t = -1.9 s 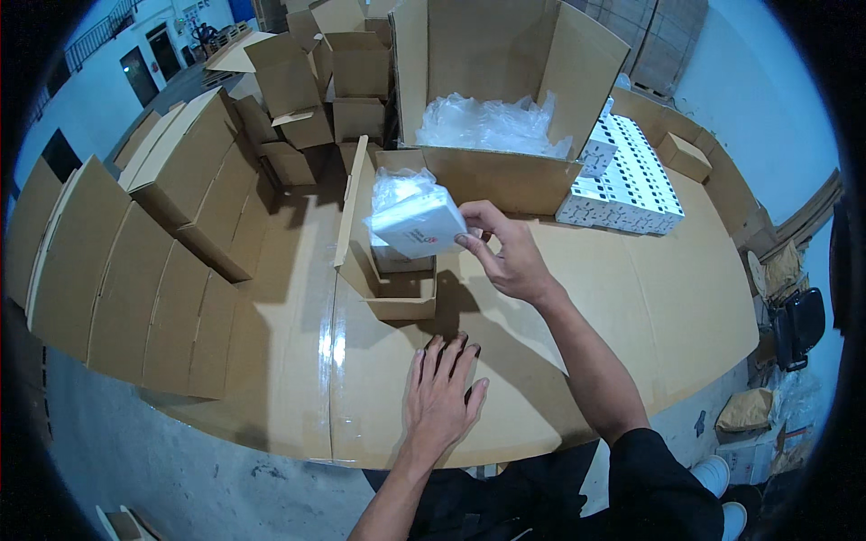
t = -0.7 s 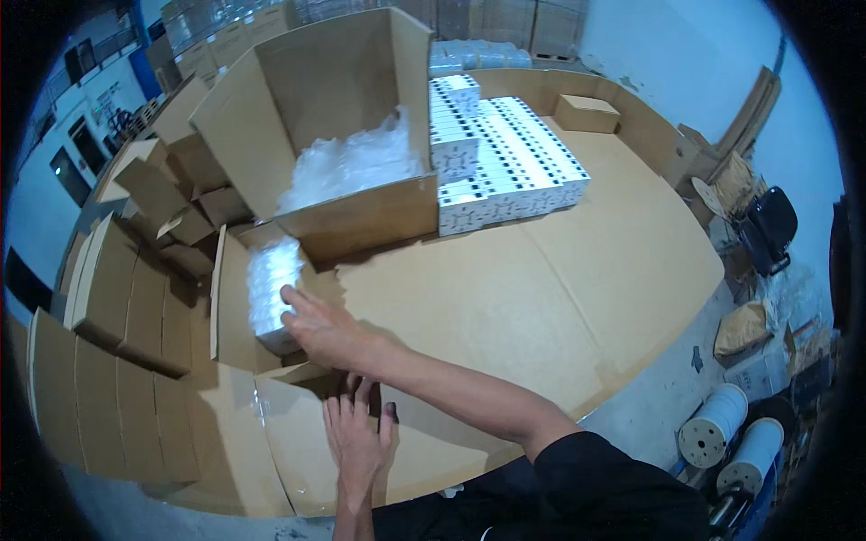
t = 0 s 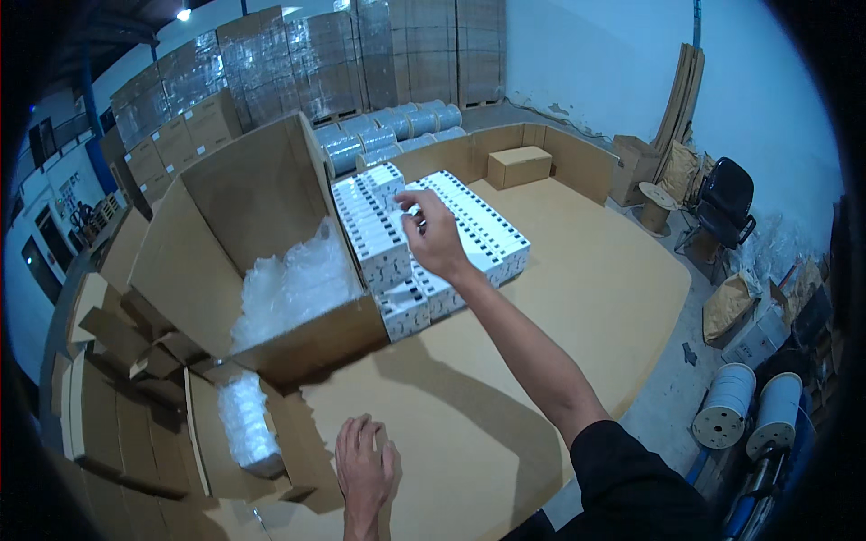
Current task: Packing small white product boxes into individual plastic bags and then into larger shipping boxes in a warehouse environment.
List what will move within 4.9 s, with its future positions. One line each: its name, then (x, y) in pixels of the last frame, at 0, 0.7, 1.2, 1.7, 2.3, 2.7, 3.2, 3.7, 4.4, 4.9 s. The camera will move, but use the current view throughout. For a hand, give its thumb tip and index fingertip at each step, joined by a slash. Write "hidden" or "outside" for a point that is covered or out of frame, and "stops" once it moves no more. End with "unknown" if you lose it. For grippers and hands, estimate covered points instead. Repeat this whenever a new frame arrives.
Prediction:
small white product box with red logo: hidden (393, 192) (406, 203) (458, 275) (371, 411) (356, 397) stops
left hand: (386, 449)/(377, 432) (386, 422)/(381, 408) (390, 430)/(383, 413) (389, 423)/(381, 405) (342, 411)/(351, 402) (342, 409)/(343, 394) (352, 407)/(334, 386) (352, 415)/(315, 391) (280, 322)/(276, 308) (285, 316)/(277, 293)
right hand: (407, 218)/(398, 199) (406, 200)/(401, 177) (422, 205)/(411, 191) (475, 279)/(468, 258) (396, 405)/(383, 392) (390, 393)/(383, 385) (394, 388)/(397, 379) (403, 394)/(399, 373) stops

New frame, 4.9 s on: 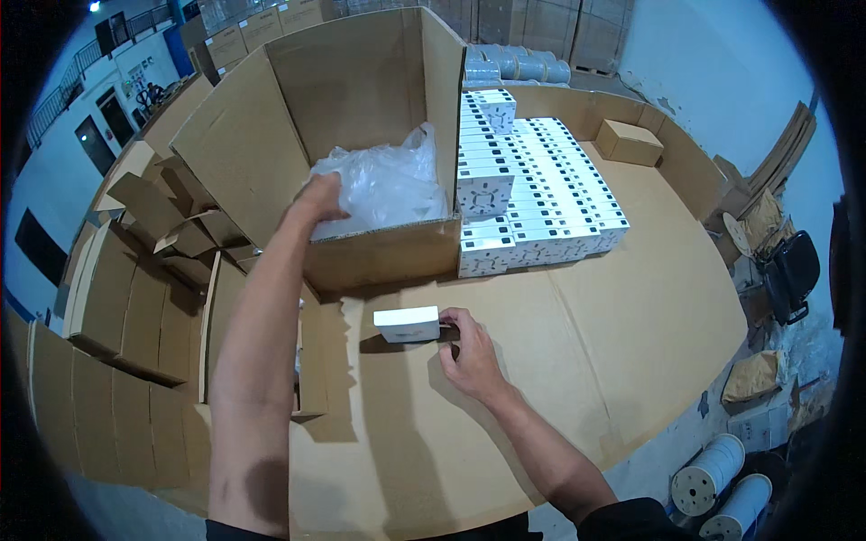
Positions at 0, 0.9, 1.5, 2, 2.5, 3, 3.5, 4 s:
clear plastic bag: hidden (338, 91) (301, 79) (376, 240) (407, 409) (394, 378) (417, 403) (411, 386)
crumpled clear plastic bag: hidden (306, 137) (313, 156) stops
left hand: (339, 221)/(336, 194) (312, 104)/(302, 103) (282, 73)/(283, 92) (364, 233)/(376, 218) (405, 391)/(414, 383) (352, 378)/(381, 368) (409, 401)/(404, 381) (389, 380)/(390, 377)
right hand: (448, 345)/(447, 318) (444, 344)/(444, 320) (445, 347)/(443, 318) (475, 325)/(478, 296) (434, 373)/(429, 349) (439, 373)/(447, 368) (436, 373)/(429, 354) (448, 351)/(450, 332)

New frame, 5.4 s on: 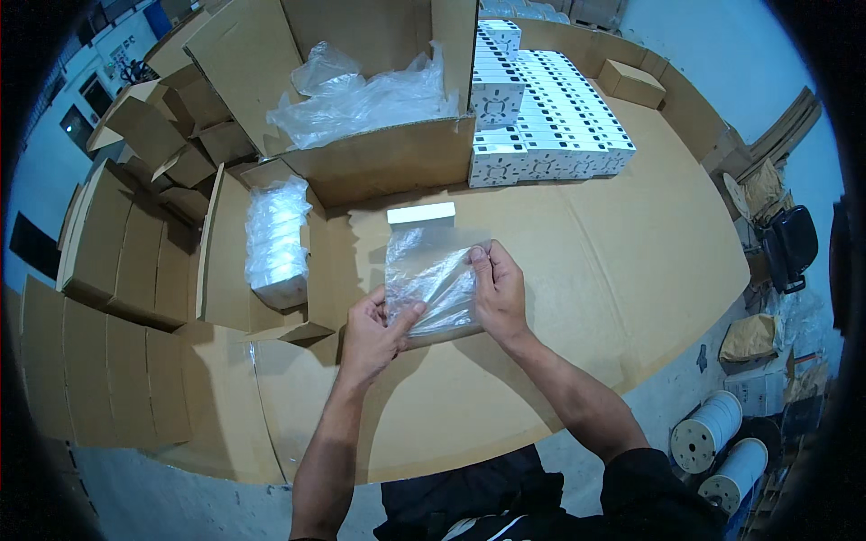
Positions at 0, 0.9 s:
clear plastic bag: (434, 281) (427, 305)
left hand: (421, 305)/(417, 298) (375, 275)/(390, 280)
right hand: (477, 249)/(471, 264) (448, 269)/(447, 275)

